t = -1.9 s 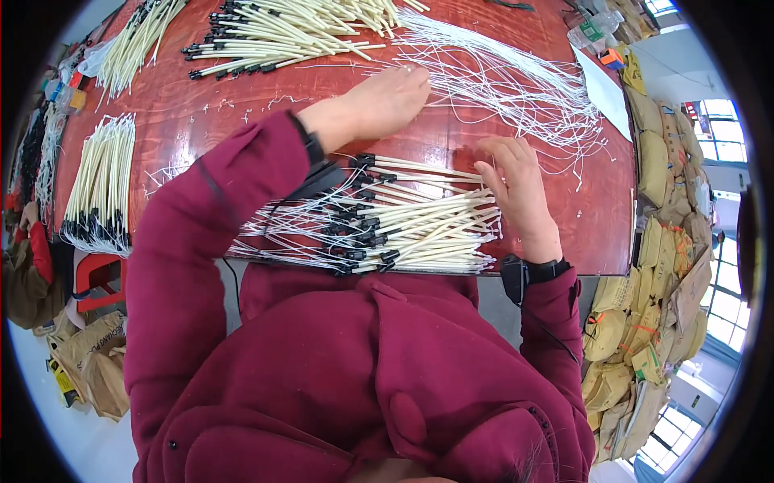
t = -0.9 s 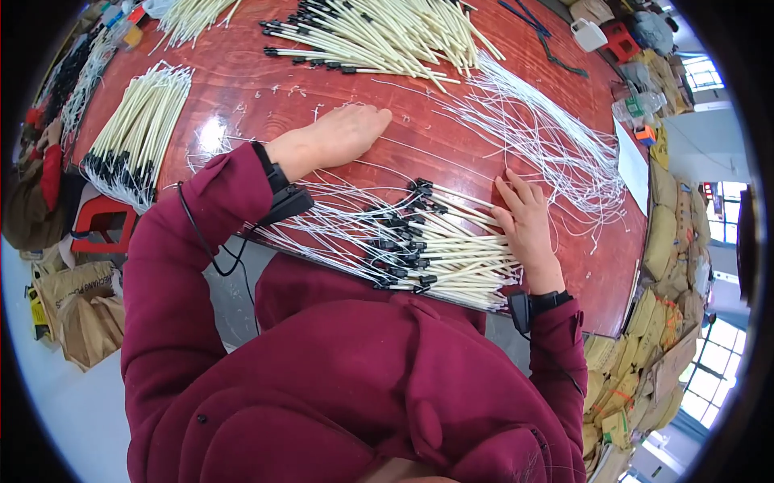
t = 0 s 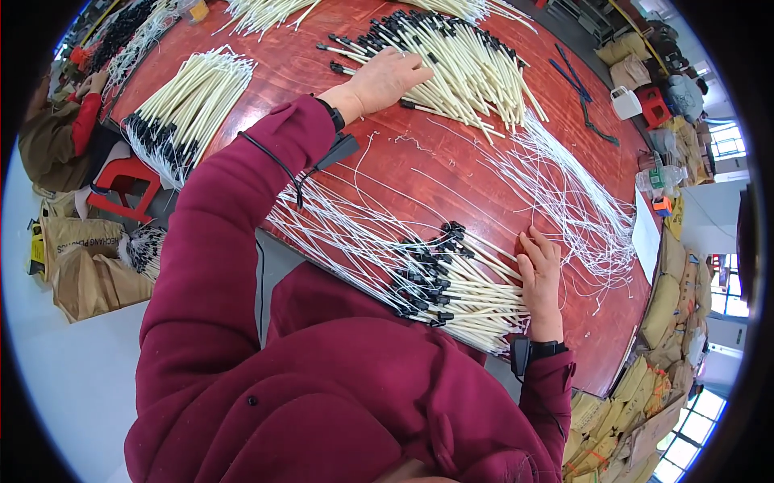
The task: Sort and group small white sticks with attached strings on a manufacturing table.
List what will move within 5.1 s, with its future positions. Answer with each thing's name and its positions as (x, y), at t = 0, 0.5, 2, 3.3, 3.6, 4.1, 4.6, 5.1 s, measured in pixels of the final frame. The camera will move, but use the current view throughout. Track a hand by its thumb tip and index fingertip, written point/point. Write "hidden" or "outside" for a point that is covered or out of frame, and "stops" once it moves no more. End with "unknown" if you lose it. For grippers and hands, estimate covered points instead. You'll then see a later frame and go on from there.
cream stick with black tip: (385, 69) (340, 134) (464, 191) (484, 242) stops
thin white string: hidden hidden hidden (525, 211) (507, 217) (470, 207) (460, 204) (460, 199)
left hand: (411, 82)/(417, 78) (400, 158)/(401, 150) (447, 171)/(452, 151) (507, 216)/(502, 203) (470, 218)/(477, 210) (416, 204)/(425, 201) (405, 150)/(411, 138) (417, 93)/(427, 91)
right hand: (521, 256)/(523, 235) (521, 254)/(523, 235) (511, 232)/(520, 211) (532, 253)/(536, 230) (536, 250)/(543, 223) (500, 237)/(507, 206) (512, 253)/(517, 230) (515, 251)/(518, 232)

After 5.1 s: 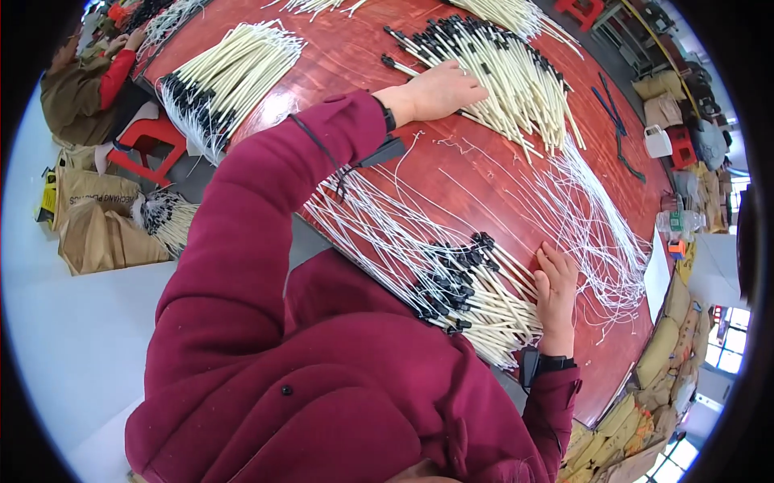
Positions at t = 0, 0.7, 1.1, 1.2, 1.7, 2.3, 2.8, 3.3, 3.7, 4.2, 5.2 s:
cream stick with black tip: (438, 92) (370, 122) (371, 131) (372, 130) (453, 161) (491, 202) (493, 214) (505, 257) stops
thin white string: (489, 211) (485, 209) (485, 209) (485, 209) (502, 213) (481, 188) (444, 139) (422, 191) hidden hidden hidden
left hand: (465, 100)/(475, 100) (422, 157)/(432, 153) (421, 162)/(427, 156) (422, 162)/(428, 156) (484, 205)/(488, 203) (469, 151)/(456, 144) (412, 70)/(403, 66) (302, 91)/(291, 81) (525, 305)/(523, 296) (546, 204)/(539, 189) (491, 187)/(491, 181)
right hand: (536, 271)/(541, 252) (534, 270)/(540, 251) (535, 270)/(540, 251) (537, 270)/(539, 251) (526, 270)/(536, 244) (524, 245)/(535, 228) (543, 253)/(544, 252) (530, 324)/(536, 320) (558, 298)/(565, 288) (555, 294)/(564, 282) (528, 273)/(537, 247)

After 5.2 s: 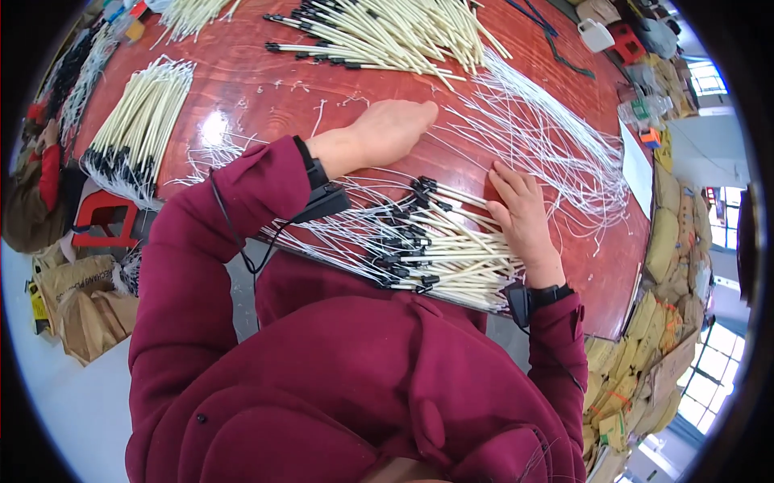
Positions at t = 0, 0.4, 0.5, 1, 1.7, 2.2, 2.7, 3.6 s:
cream stick with black tip: hidden hidden hidden (354, 55) (276, 120) (282, 116) (417, 139) (432, 145)
thin white string: (460, 152) (431, 138) (427, 140) (429, 141) (426, 137) (426, 138) (416, 139) (432, 145)
left hand: (417, 128)/(416, 121) (362, 96)/(358, 88) (367, 72)/(364, 62) (383, 50)/(398, 42) (331, 120)/(332, 112) (338, 119)/(339, 113) (458, 169)/(461, 164) (408, 137)/(418, 132)
right hand: (489, 203)/(490, 172) (493, 195)/(493, 169) (495, 195)/(493, 170) (496, 193)/(493, 169) (493, 191)/(492, 168) (490, 191)/(491, 168) (475, 188)/(477, 157) (490, 190)/(489, 159)

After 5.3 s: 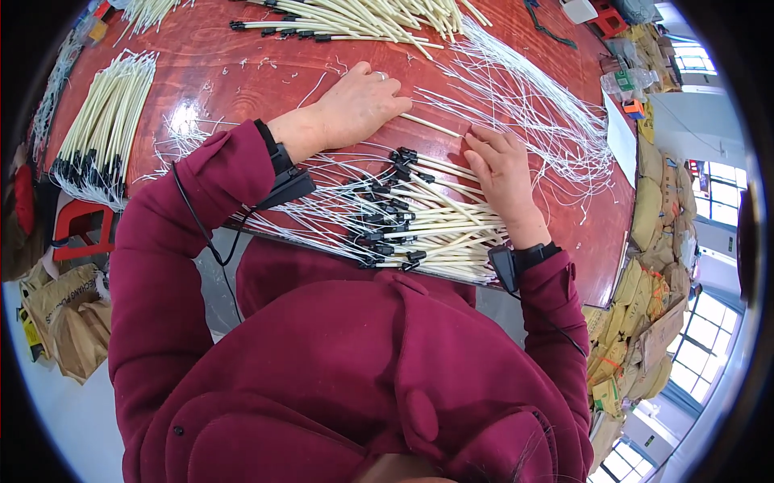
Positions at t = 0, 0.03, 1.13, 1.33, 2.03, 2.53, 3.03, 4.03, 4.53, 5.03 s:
cream stick with black tip: (409, 117) (408, 117) (412, 119) (411, 118) (411, 121) (453, 104) (448, 166) (428, 229) (450, 227) (444, 228)
thin white string: (409, 117) (408, 117) (412, 119) (410, 118) (380, 109) (378, 97) (280, 125) (474, 169) (462, 142) (494, 195)
left hand: (384, 109)/(394, 106) (385, 109)/(395, 106) (392, 114)/(399, 112) (394, 113)/(398, 111) (351, 103)/(354, 89) (345, 114)/(343, 108) (150, 127)/(149, 127) (474, 152)/(464, 159) (444, 96)/(433, 96) (484, 194)/(503, 186)
right hand: (467, 156)/(470, 136) (467, 156)/(469, 136) (466, 165)/(469, 140) (462, 165)/(466, 134) (448, 142)/(457, 108) (480, 127)/(483, 122) (494, 182)/(496, 174) (470, 232)/(471, 220) (486, 228)/(493, 214) (479, 232)/(487, 218)

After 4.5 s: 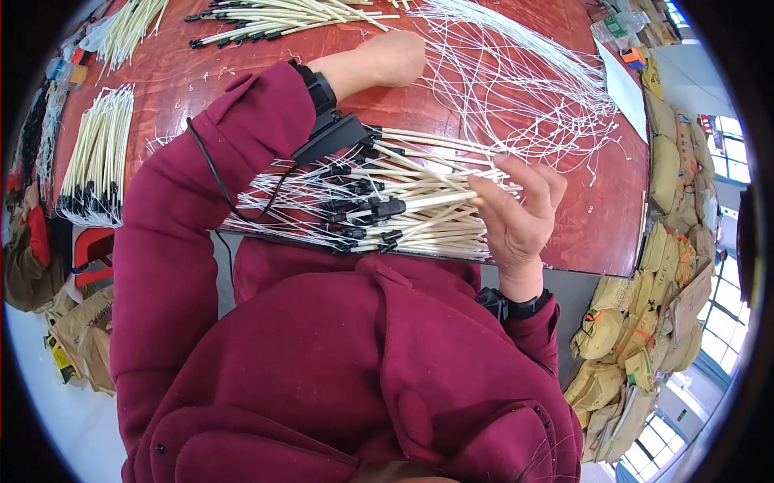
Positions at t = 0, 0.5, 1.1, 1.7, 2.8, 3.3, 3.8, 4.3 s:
cream stick with black tip: (429, 202) (425, 203) (407, 208) (460, 130) (435, 138) stops
thin white string: (435, 109) (474, 159) (467, 119) (379, 103) hidden hidden hidden hidden
bundle of loose white strings: (516, 70) (516, 70) (516, 70) (516, 70) (516, 70) (516, 70) (535, 70) (528, 67)
left hand: (415, 66)/(405, 68) (463, 160)/(484, 149) (480, 73)/(480, 58) (344, 91)/(300, 101) (390, 133)/(388, 127) (457, 126)/(478, 117) (481, 52)/(483, 49) (442, 141)/(440, 129)
right hand: (468, 197)/(472, 180) (463, 203)/(467, 186) (450, 208)/(454, 193) (513, 158)/(514, 150) (512, 194)/(517, 169) (518, 181)/(523, 166) (543, 145)/(546, 125) (560, 142)/(566, 120)

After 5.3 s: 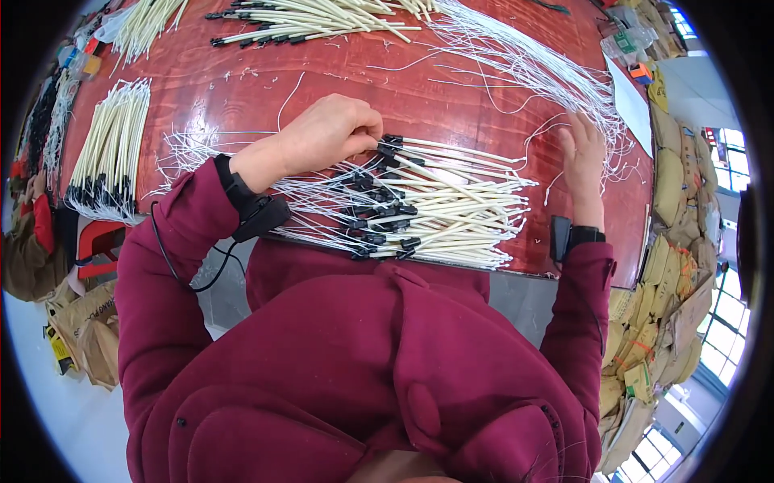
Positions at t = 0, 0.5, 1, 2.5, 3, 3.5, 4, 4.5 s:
cream stick with black tip: hidden hidden hidden (247, 106) (263, 111) (291, 100) (403, 97) (401, 99)
thin white string: hidden (440, 119) (425, 115) (418, 115) (418, 114) (423, 113) (403, 97) (398, 99)
bundle of loose white strings: (537, 72) (529, 59) stops
left hand: (373, 143)/(372, 133) (356, 90)/(352, 87) (345, 100)/(340, 95) (308, 103)/(311, 95) (322, 108)/(327, 99) (347, 106)/(354, 100) (425, 109)/(423, 97) (346, 93)/(345, 85)
right hand: (567, 130)/(572, 110) (516, 140)/(520, 109) (495, 168)/(495, 135) (499, 156)/(495, 136) (496, 156)/(494, 136) (497, 156)/(490, 132) (483, 150)/(493, 112) (461, 119)/(457, 107)

